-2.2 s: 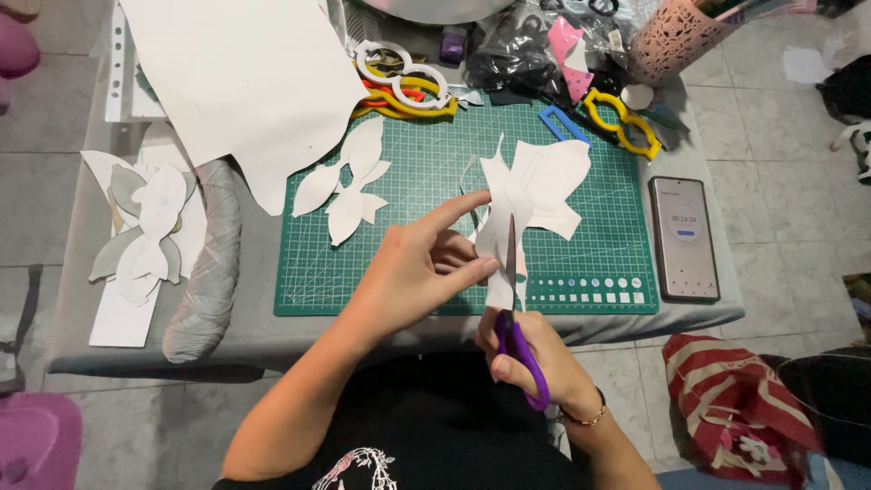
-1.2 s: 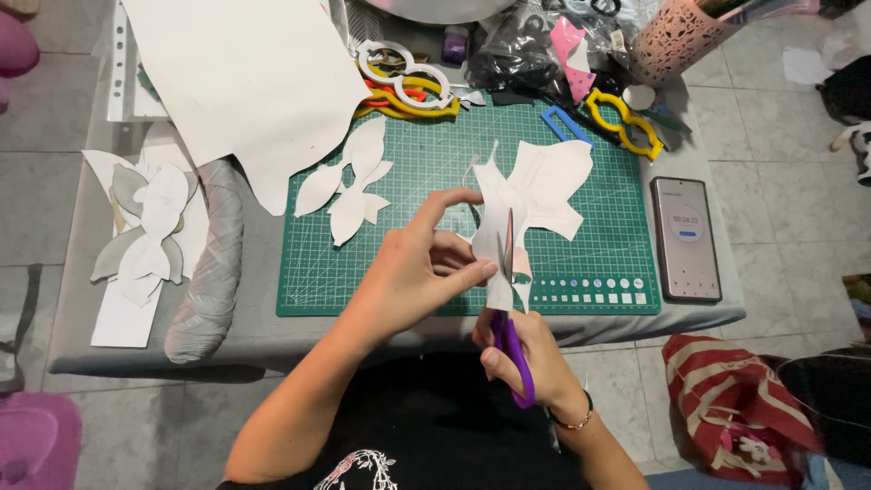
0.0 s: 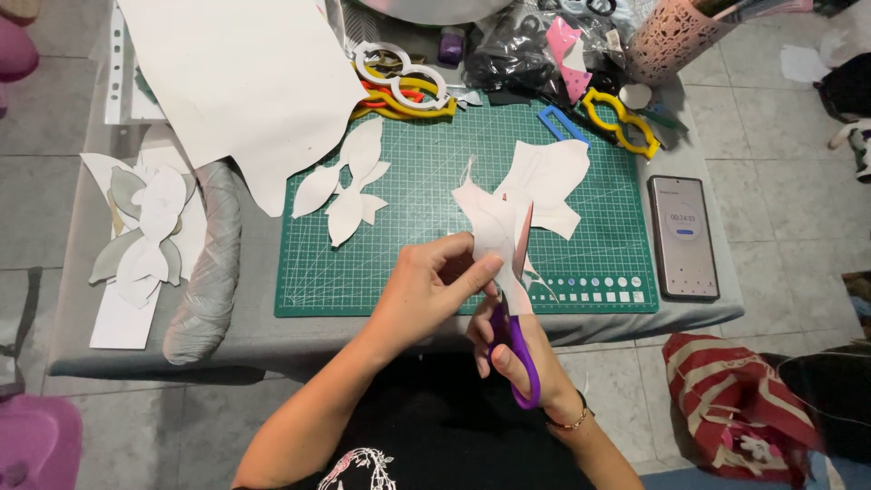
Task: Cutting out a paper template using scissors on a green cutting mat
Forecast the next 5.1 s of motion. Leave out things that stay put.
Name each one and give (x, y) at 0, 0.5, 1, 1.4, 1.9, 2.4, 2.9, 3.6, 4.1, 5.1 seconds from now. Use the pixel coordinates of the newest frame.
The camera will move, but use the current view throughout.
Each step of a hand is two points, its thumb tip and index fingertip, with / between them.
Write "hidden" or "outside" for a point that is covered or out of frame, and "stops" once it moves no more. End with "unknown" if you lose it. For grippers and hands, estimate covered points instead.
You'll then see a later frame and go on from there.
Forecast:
purple-handled scissors: (512, 308) (510, 313) (508, 309) (507, 310) (511, 310) (513, 311) (515, 308) (514, 301) (503, 297) (537, 269)
white paper template piece: (497, 238) (494, 242) (491, 244) (490, 251) (493, 253) (495, 254) (496, 255) (476, 250) (464, 243) (470, 289)
left hand: (496, 262)/(484, 282) (492, 261)/(457, 286) (491, 264)/(457, 289) (490, 264)/(474, 288) (492, 266)/(463, 290) (493, 266)/(471, 290) (505, 279)/(500, 279) (487, 256)/(482, 270) (470, 251)/(472, 262) (480, 300)/(481, 293)
right hand: (493, 351)/(473, 278) (490, 361)/(486, 346) (489, 355)/(492, 363) (489, 365)/(486, 356) (493, 359)/(495, 368) (492, 357)/(500, 364) (490, 352)/(500, 368) (502, 352)/(512, 345) (479, 339)/(493, 345) (492, 295)/(497, 285)

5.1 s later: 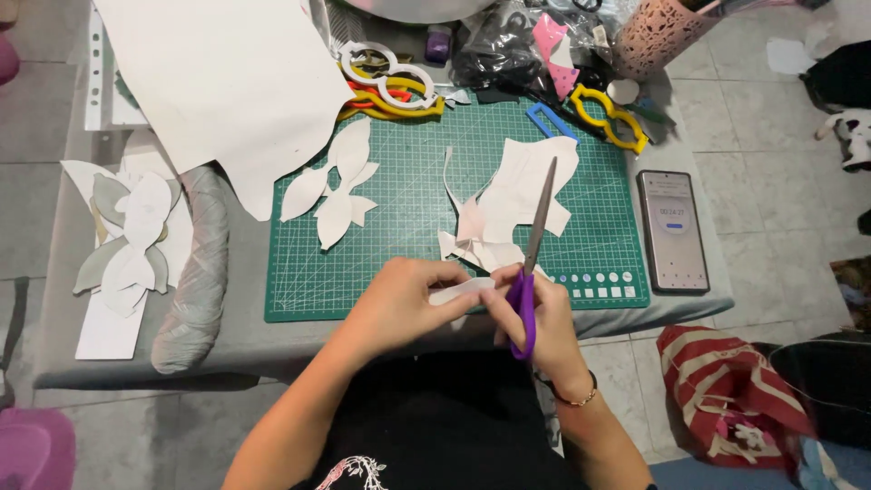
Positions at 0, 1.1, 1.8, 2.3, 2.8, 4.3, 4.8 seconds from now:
purple-handled scissors: (529, 268) (502, 320) (489, 315) (492, 317) (494, 319) (500, 309) (501, 309)
white paper template piece: (463, 290) (467, 245) (466, 253) (461, 253) (461, 254) (477, 278) (478, 246)
left hand: (473, 300)/(474, 293) (478, 256)/(480, 251) (481, 265)/(476, 273) (483, 266)/(487, 269) (483, 268)/(489, 267) (497, 280)/(491, 290) (484, 265)/(484, 254)
right hand: (485, 295)/(490, 285) (484, 375)/(477, 357) (466, 366)/(469, 357) (463, 367)/(481, 358) (465, 367)/(483, 359) (470, 356)/(478, 363) (480, 358)/(476, 345)

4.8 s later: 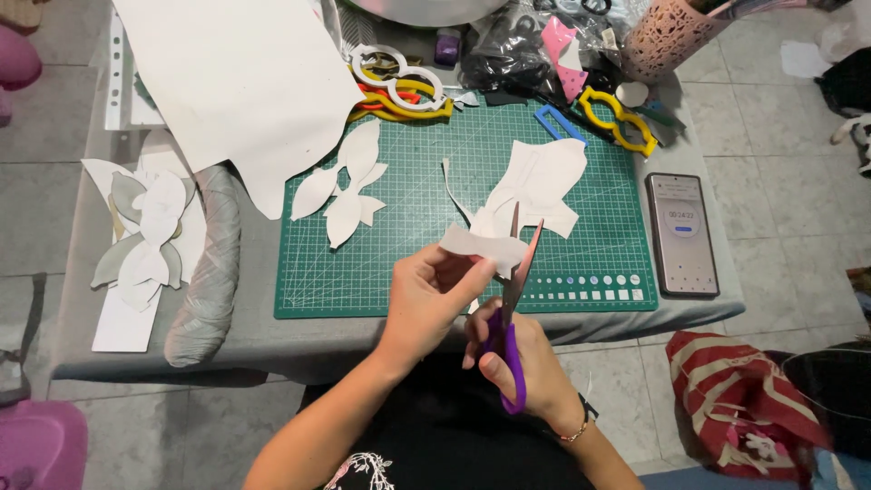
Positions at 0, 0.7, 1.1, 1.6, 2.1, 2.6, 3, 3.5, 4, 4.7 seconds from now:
purple-handled scissors: (508, 310) (515, 312) (516, 315) (513, 313) (513, 314) (512, 317) (514, 320) (519, 324) (518, 325) (504, 321)
white paper template piece: (485, 248) (486, 244) (493, 241) (501, 239) (507, 244) (509, 252) (506, 263) (502, 269) (500, 273) (494, 275)
left hand: (491, 267)/(491, 256) (488, 269)/(486, 266) (490, 261)/(483, 265) (497, 269)/(497, 275) (500, 276)/(496, 288) (501, 280)/(500, 293) (498, 283)/(494, 295) (494, 289)/(494, 296) (491, 289)/(492, 301) (491, 285)/(488, 294)
right hand: (486, 359)/(482, 347) (501, 367)/(501, 355) (503, 371)/(503, 359) (494, 367)/(497, 356) (500, 370)/(502, 356) (501, 377)/(501, 361) (505, 376)/(517, 362) (505, 380)/(520, 369) (498, 377)/(520, 368) (488, 375)/(501, 365)

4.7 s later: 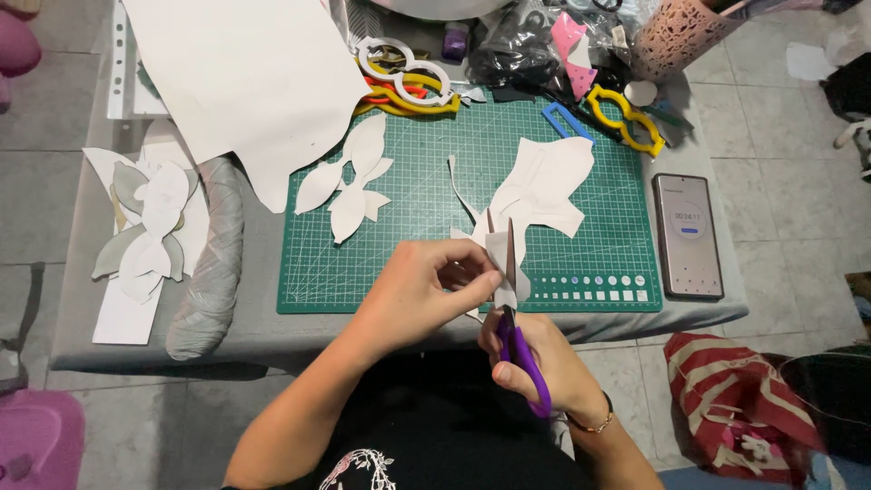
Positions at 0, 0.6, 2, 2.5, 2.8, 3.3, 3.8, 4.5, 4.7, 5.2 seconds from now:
white paper template piece: (501, 269) (501, 271) (503, 265) (500, 266) (499, 266) (503, 282) (496, 287) (495, 251) (496, 256) (488, 266)
left hand: (498, 280)/(494, 289) (497, 265)/(491, 268) (500, 268)/(485, 279) (496, 267)/(485, 277) (495, 261)/(493, 267) (502, 270)/(494, 279) (498, 273)/(488, 284) (500, 252)/(493, 266) (493, 260)/(489, 268) (488, 270)/(483, 270)
right hand: (494, 370)/(505, 360) (487, 360)/(507, 362) (489, 361)/(485, 349) (492, 358)/(497, 355) (485, 352)/(497, 355) (501, 358)/(505, 357) (494, 359)/(522, 362) (495, 358)/(501, 346) (503, 358)/(506, 345) (509, 374)/(526, 351)

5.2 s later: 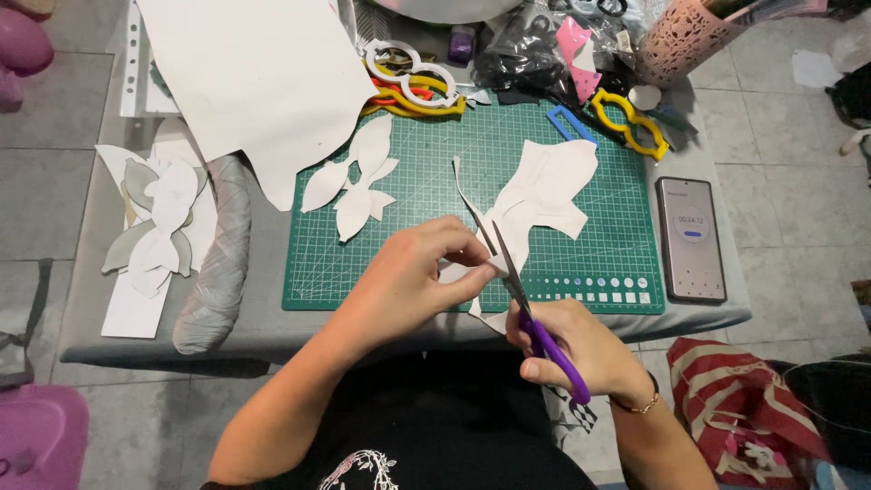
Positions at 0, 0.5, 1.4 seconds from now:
purple-handled scissors: (524, 308) (526, 311) (504, 307)
right hand: (509, 373)/(527, 351) (507, 375)/(534, 357) (487, 359)/(489, 350)

